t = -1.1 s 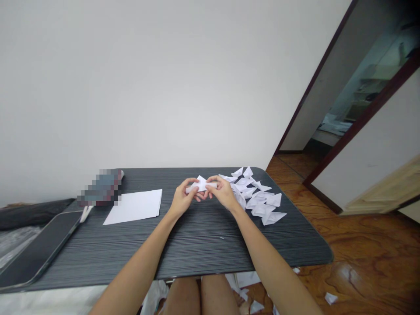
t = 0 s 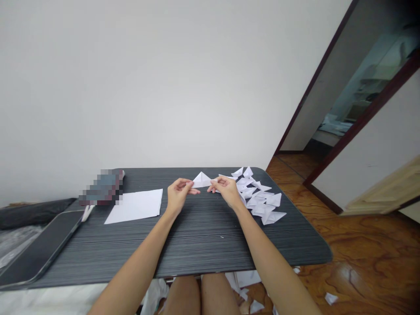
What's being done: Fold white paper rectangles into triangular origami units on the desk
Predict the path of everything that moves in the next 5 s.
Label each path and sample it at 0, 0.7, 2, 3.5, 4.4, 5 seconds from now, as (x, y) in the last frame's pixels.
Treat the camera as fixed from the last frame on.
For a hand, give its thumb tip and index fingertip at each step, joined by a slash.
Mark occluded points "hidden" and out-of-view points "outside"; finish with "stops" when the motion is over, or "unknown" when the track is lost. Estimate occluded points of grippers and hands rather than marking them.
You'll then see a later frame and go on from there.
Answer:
folded white paper origami piece: (201, 180) (204, 186) (203, 195) (200, 188) (203, 195) (204, 203)
left hand: (194, 183)/(192, 182) (194, 188)/(194, 187) (197, 192)/(194, 200) (197, 187)/(196, 186) (201, 190)/(204, 194) (203, 208)/(204, 202)
right hand: (211, 182)/(213, 184) (215, 184)/(216, 184) (211, 187)/(208, 191) (203, 188)/(199, 182) (205, 187)/(203, 193) (206, 198)/(207, 197)

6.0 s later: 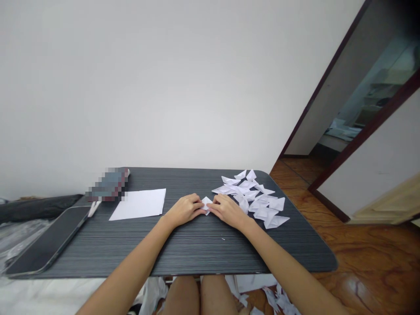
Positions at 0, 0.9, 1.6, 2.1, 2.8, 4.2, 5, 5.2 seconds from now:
left hand: (205, 212)/(206, 209) (198, 202)/(197, 205) (198, 201)/(197, 205) (196, 202)/(197, 200) (202, 202)/(201, 199) (204, 193)/(204, 200) (203, 206)/(203, 209) (202, 202)/(202, 206)
right hand: (210, 210)/(208, 209) (212, 201)/(212, 206) (213, 201)/(213, 204) (213, 202)/(216, 199) (212, 203)/(209, 198) (205, 198)/(204, 201) (209, 206)/(207, 207) (209, 202)/(208, 203)

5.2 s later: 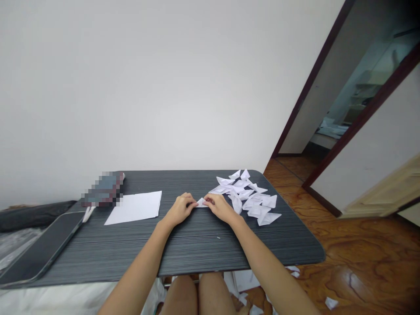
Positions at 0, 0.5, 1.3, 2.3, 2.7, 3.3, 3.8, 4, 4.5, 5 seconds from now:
folded white paper origami piece: (201, 203) (200, 203) (201, 203) (201, 197) (202, 188) (201, 188) (200, 186) (200, 186) (203, 191) (202, 192)
left hand: (197, 203)/(198, 207) (195, 202)/(196, 204) (198, 202)/(199, 201) (201, 197)/(200, 200) (202, 189)/(204, 191) (200, 188)/(201, 182) (197, 186)/(199, 186) (199, 186)/(198, 184) (205, 195)/(203, 200) (208, 194)/(205, 201)
right hand: (204, 203)/(203, 204) (202, 200)/(202, 201) (204, 200)/(205, 198) (202, 196)/(202, 202) (200, 187)/(197, 188) (203, 187)/(199, 184) (204, 186)/(200, 184) (201, 188)/(200, 178) (204, 185)/(201, 186) (204, 184)/(202, 188)

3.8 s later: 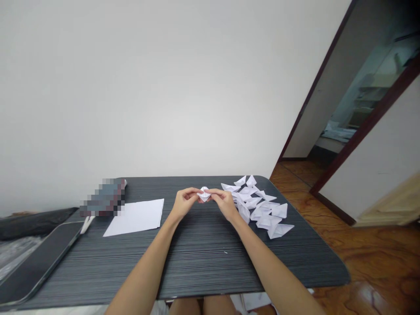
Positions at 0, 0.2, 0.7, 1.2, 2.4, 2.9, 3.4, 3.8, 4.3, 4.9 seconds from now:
folded white paper origami piece: (205, 194) (204, 194) (207, 199) (207, 200) (205, 204) (206, 204) (208, 201) (206, 201) (206, 202) (209, 197)
left hand: (202, 194)/(204, 194) (203, 194)/(202, 192) (210, 203)/(208, 209) (213, 203)/(210, 211) (204, 198)/(204, 200) (203, 197)/(203, 197) (201, 201)/(206, 200) (203, 205)/(203, 204) (206, 210)/(206, 203) (205, 202)/(206, 198)
right hand: (209, 194)/(204, 192) (206, 196)/(205, 185) (208, 193)/(206, 194) (208, 192)/(206, 196) (206, 197)/(203, 199) (208, 196)/(204, 200) (212, 194)/(208, 198) (216, 198)/(208, 200) (212, 204)/(210, 205) (210, 201)/(212, 198)

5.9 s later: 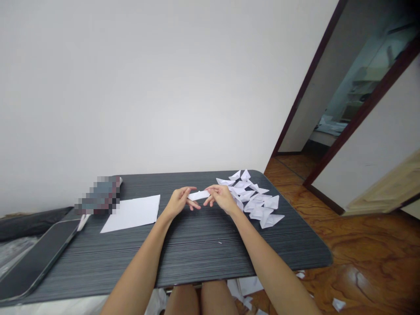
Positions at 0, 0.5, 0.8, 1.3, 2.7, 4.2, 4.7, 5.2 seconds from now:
folded white paper origami piece: (199, 195) (202, 192) (203, 196) (236, 190) hidden hidden hidden hidden
white paper rectangle: (133, 214) (133, 214) (133, 214) (133, 214) (197, 193) (196, 203) (194, 199) (190, 195)
left hand: (193, 189)/(198, 191) (194, 192)/(197, 197) (192, 199)/(196, 195) (144, 229)/(151, 206) (176, 175)/(195, 183) (194, 187)/(195, 185) (190, 184)/(190, 183) (185, 181)/(185, 180)
right hand: (207, 188)/(205, 191) (210, 188)/(205, 189) (213, 193)/(207, 192) (238, 194)/(230, 186) (208, 188)/(199, 183) (204, 188)/(205, 187) (203, 187)/(202, 190) (197, 197)/(199, 201)

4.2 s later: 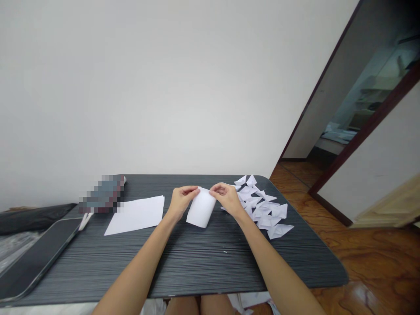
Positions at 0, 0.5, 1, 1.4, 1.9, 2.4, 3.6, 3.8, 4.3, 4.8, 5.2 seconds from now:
white paper rectangle: (201, 207) (200, 203) (196, 199) (192, 196) (200, 199) (207, 197) (208, 201) (208, 202) (208, 205) (200, 210) (201, 204)
left hand: (200, 190)/(200, 188) (196, 187)/(196, 186) (191, 184)/(190, 183) (185, 183)/(185, 181) (193, 185)/(192, 183) (197, 193)/(201, 190) (202, 193)/(204, 187) (202, 194)/(205, 189) (202, 195)/(205, 193) (201, 194)/(204, 196) (201, 194)/(199, 203)
right hand: (210, 192)/(212, 192) (209, 191)/(208, 194) (203, 202)/(204, 205) (206, 221)/(205, 222) (205, 199)/(207, 205) (215, 192)/(212, 191) (211, 194)/(212, 199) (212, 195)/(213, 196) (211, 197)/(210, 199) (209, 202)/(213, 213) (210, 195)/(211, 205)

